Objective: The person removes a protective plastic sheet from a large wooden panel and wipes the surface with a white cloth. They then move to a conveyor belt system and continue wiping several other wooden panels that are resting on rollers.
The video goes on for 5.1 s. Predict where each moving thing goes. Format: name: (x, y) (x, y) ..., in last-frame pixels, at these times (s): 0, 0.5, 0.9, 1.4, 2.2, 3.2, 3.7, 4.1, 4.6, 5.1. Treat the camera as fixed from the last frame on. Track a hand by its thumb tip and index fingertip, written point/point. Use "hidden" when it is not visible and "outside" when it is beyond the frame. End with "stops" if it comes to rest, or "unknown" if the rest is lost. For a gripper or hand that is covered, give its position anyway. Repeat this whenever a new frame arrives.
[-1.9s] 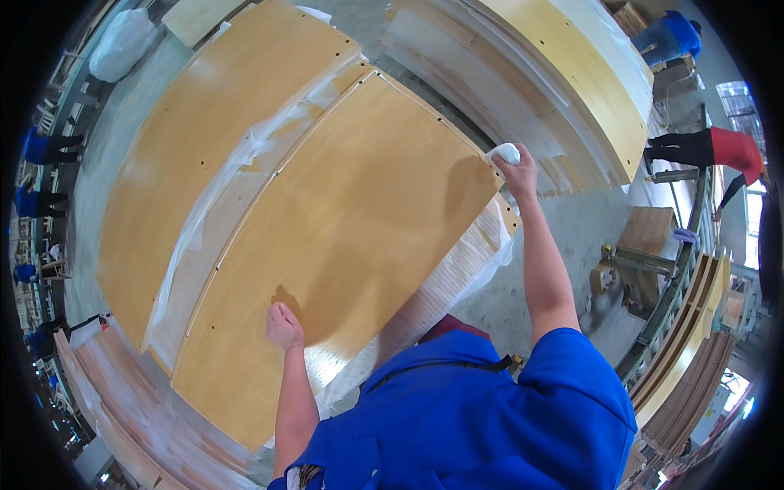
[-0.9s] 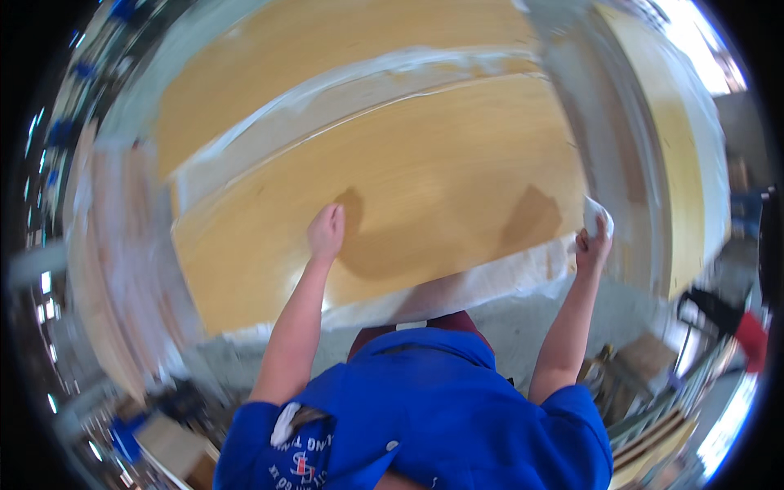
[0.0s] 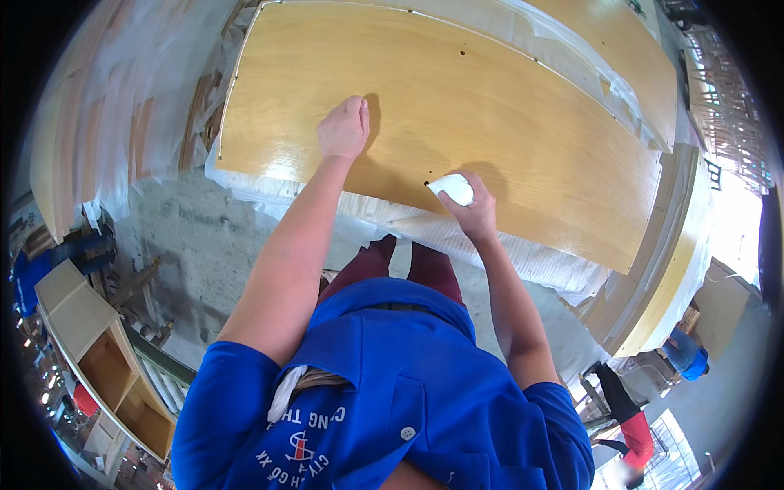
white glue piping bag: (453, 189) (449, 188) (461, 158) (485, 77) (486, 45) (528, 320) (542, 412) (548, 435) (536, 445) (535, 459)
small crumpled plastic scrap: hidden hidden hidden hidden hidden hidden hidden hidden (593, 378) (568, 421)
left hand: (364, 102)/(358, 106) (366, 103)/(360, 105) (365, 106)/(359, 108) (365, 110)/(360, 110) (362, 111)/(358, 112) (452, 135)/(446, 118) (558, 303)/(556, 292) (570, 318)/(568, 313) (593, 380)/(592, 379) (570, 421)/(571, 418)
right hand: (442, 192)/(454, 175) (439, 190)/(451, 177) (450, 161)/(463, 147) (473, 74)/(490, 68) (472, 44)/(489, 37) (545, 319)/(538, 307) (545, 416)/(558, 408) (543, 442)/(555, 432) (531, 451)/(541, 445) (529, 464)/(536, 459)

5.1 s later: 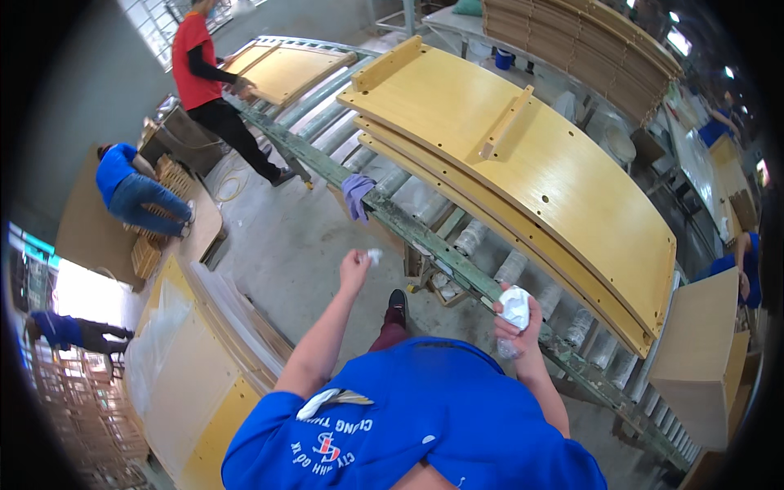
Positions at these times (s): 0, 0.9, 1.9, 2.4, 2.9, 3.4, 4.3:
white glue piping bag: (514, 309) (602, 359) (675, 265) (669, 253) (662, 296) (654, 332) (674, 243)
left hand: (368, 255)/(364, 256) (349, 143)/(345, 139) (573, 219)/(577, 208) (570, 218)/(576, 207) (573, 217)/(578, 206) (574, 217)/(579, 205) (574, 223)/(580, 210)
right hand: (533, 297)/(505, 284) (616, 376)/(621, 343) (677, 258)/(677, 261) (667, 249)/(671, 252) (661, 292)/(664, 294) (657, 326)/(655, 327) (675, 235)/(678, 239)

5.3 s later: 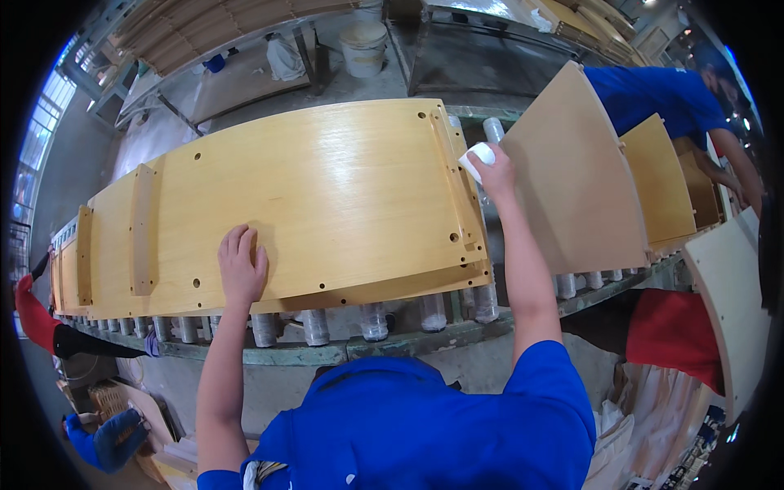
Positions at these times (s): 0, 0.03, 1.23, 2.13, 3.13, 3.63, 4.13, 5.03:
white glue piping bag: (478, 159) (477, 163) (504, 246) (414, 254) (157, 177) (157, 270) (195, 233) (174, 159)
left hand: (261, 249)/(253, 231) (260, 249)/(253, 231) (260, 244)/(254, 227) (134, 275)/(133, 269) (132, 282)/(130, 279) (133, 276)/(131, 269) (136, 277)/(132, 266) (132, 283)/(127, 272)
right hand: (469, 153)/(479, 152) (469, 155)/(480, 154) (495, 240)/(504, 235) (429, 251)/(411, 226) (150, 182)/(161, 174) (151, 271)/(158, 261) (183, 223)/(191, 220) (163, 160)/(179, 153)

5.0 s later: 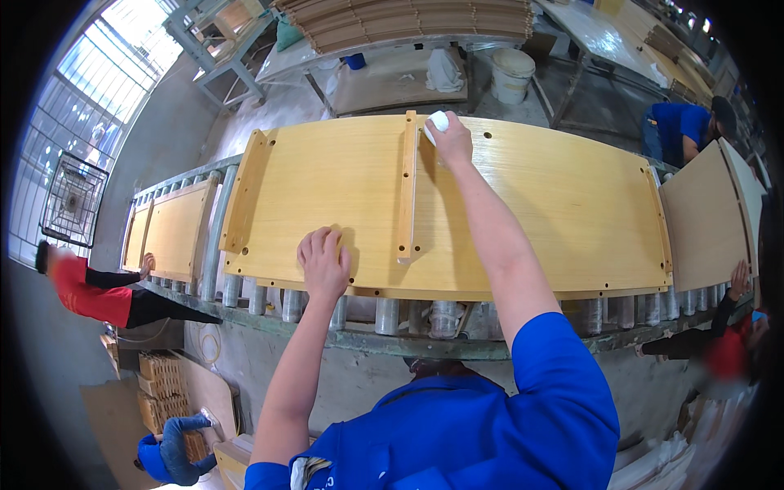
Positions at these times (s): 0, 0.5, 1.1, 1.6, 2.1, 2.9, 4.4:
white glue piping bag: (436, 125) (443, 162) (447, 248) (446, 254) (433, 237) (220, 241) (243, 170)
left hand: (345, 249)/(340, 233) (346, 247)/(340, 231) (347, 245)/(340, 230) (348, 246)/(341, 230) (248, 268)/(228, 265) (263, 260)/(262, 243) (281, 268)/(273, 247)
right hand: (426, 120)/(440, 121) (431, 158)/(443, 155) (436, 244)/(445, 236) (436, 255)/(444, 242) (445, 232)/(424, 206) (217, 252)/(221, 240) (235, 179)/(247, 166)

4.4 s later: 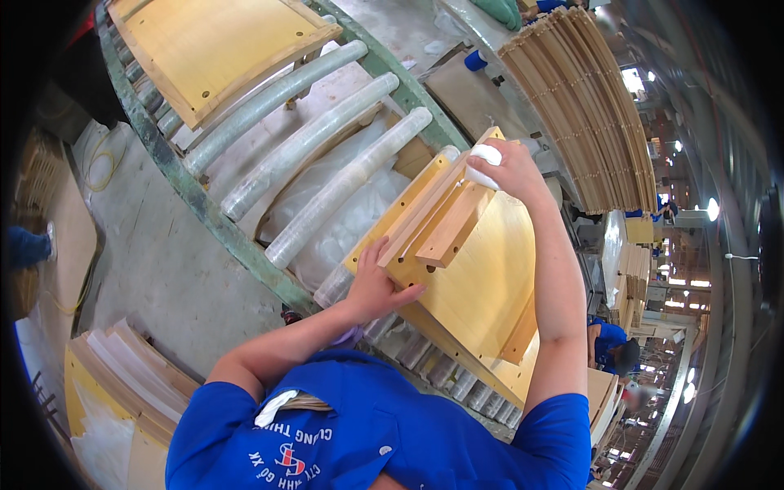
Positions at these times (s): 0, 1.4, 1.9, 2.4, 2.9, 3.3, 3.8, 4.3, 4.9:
white glue piping bag: (484, 163) (516, 144) (461, 214) (508, 140) (539, 150) (472, 289) (423, 277) (433, 292) (445, 312)
left hand: (418, 290)/(412, 251) (418, 296)/(412, 252) (424, 300)/(418, 245) (421, 302)/(412, 246) (422, 299)/(419, 246) (405, 291)/(399, 250) (299, 294)/(302, 277) (240, 279)/(233, 270) (272, 301)/(265, 291)
right hand: (474, 161)/(482, 157) (514, 128)/(514, 131) (447, 214)/(454, 202) (496, 134)/(507, 134) (552, 139)/(537, 144) (495, 282)/(475, 270) (419, 277)/(426, 262) (428, 289)/(435, 276) (442, 310)/(449, 299)

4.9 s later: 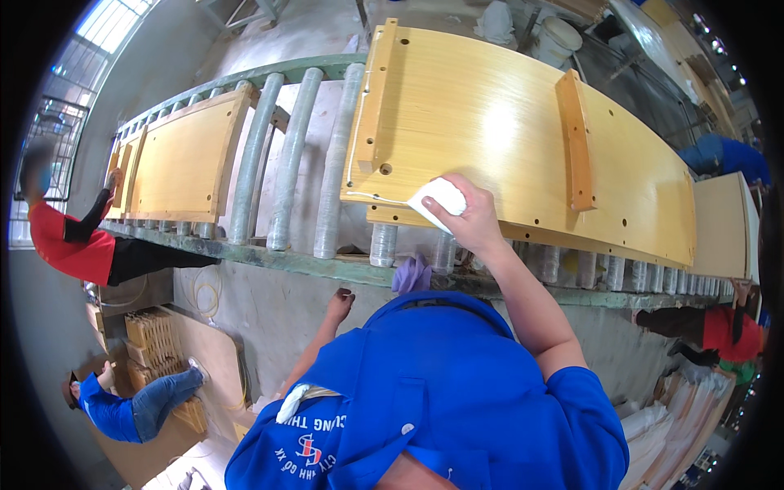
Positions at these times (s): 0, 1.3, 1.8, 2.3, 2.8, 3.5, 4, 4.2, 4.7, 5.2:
white glue piping bag: (437, 201) (582, 240) (629, 254) (630, 254) (659, 262) (668, 265) (678, 269) (685, 272) (687, 273) (692, 272)
left hand: (356, 290)/(350, 287) (384, 293)/(382, 284) (407, 294)/(403, 292) (420, 296)/(414, 295) (434, 295)/(427, 295) (444, 293)/(435, 294) (470, 287)/(458, 290) (469, 287)/(457, 290) (471, 285)/(457, 289) (465, 291)/(451, 296)
right hand: (427, 201)/(436, 186) (580, 233)/(586, 229) (631, 246)/(635, 245) (632, 248)/(635, 246) (663, 255)/(665, 258) (672, 259)/(672, 262) (683, 262)/(683, 266) (689, 263)/(689, 269) (693, 265)/(693, 271) (693, 270)/(691, 276)

